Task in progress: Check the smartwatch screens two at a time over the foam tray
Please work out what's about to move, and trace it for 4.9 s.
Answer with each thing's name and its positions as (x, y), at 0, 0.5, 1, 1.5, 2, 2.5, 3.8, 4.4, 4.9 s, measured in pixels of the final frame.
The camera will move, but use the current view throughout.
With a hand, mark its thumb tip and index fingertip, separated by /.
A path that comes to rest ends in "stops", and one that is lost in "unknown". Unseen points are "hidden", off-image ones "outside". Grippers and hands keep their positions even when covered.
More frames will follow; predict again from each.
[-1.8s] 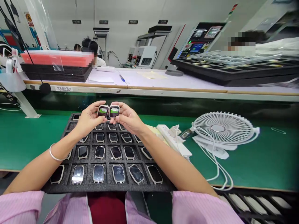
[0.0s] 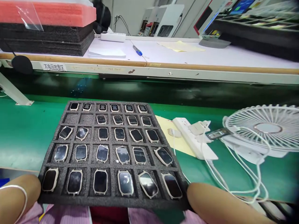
silver square smartwatch: hidden hidden hidden (110, 108) (105, 104) (71, 107) (73, 112) stops
silver square smartwatch: hidden hidden (140, 92) (122, 107) (120, 106) (91, 111) hidden hidden (85, 110)
silver square smartwatch: (101, 119) (101, 119) (101, 119) hidden hidden hidden (104, 109) (97, 110) (100, 113)
silver square smartwatch: (118, 119) (118, 119) (118, 119) hidden hidden hidden (114, 112) (114, 111) (109, 115)

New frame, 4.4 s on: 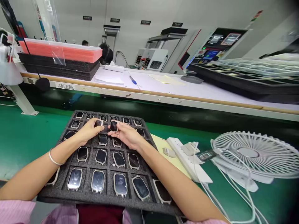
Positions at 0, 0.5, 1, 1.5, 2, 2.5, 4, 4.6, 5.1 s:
silver square smartwatch: (98, 124) (100, 127) (100, 127) (100, 127) (100, 127) (99, 127) (100, 127) (102, 129) (104, 129)
right hand: (114, 123)/(111, 124) (111, 132)/(108, 125) (112, 133)/(108, 124) (112, 133)/(108, 125) (113, 133)/(109, 124) (113, 133)/(110, 125) (114, 134)/(109, 125) (115, 128)/(111, 122) (115, 131)/(113, 123)

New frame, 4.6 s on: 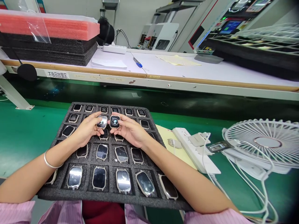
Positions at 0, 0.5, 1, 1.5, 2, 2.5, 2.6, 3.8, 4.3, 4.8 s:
silver square smartwatch: (102, 122) (104, 122) (105, 123) (105, 124) (106, 124) (106, 124) (106, 124) (105, 119) (86, 113) hidden
silver square smartwatch: (115, 121) (117, 122) (117, 123) (116, 123) (117, 124) (118, 124) (118, 124) (116, 120) hidden (225, 99)
left hand: (103, 118)/(103, 113) (105, 120)/(105, 116) (105, 126)/(106, 118) (108, 126)/(106, 118) (107, 121)/(107, 119) (107, 125)/(107, 119) (107, 125)/(108, 119) (111, 131)/(112, 111) unknown

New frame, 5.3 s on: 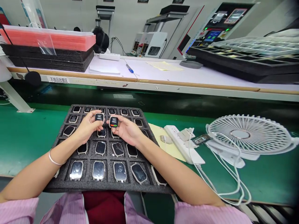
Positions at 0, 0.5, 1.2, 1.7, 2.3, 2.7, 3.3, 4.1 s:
silver square smartwatch: (100, 118) (102, 120) (103, 120) stops
right hand: (115, 116)/(112, 116) (116, 120)/(113, 116) (116, 127)/(114, 114) (116, 128)/(113, 114) (116, 130)/(113, 114) (115, 129)/(113, 114) (113, 127)/(113, 115) (113, 127)/(113, 115)

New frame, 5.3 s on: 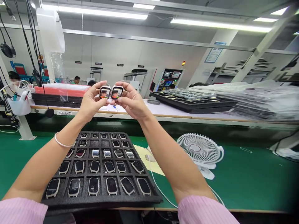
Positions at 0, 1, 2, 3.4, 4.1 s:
silver square smartwatch: (105, 93) (97, 139) (97, 143) (97, 144) (96, 140)
silver square smartwatch: (117, 93) (106, 139) (107, 143) (109, 143) (109, 139)
left hand: (108, 101)/(107, 83) (101, 141)/(99, 134) (98, 144)/(98, 137) (96, 141)/(98, 138) (99, 145)/(96, 135)
right hand: (116, 99)/(116, 85) (106, 141)/(104, 135) (107, 146)/(105, 139) (108, 146)/(107, 139) (109, 144)/(109, 133)

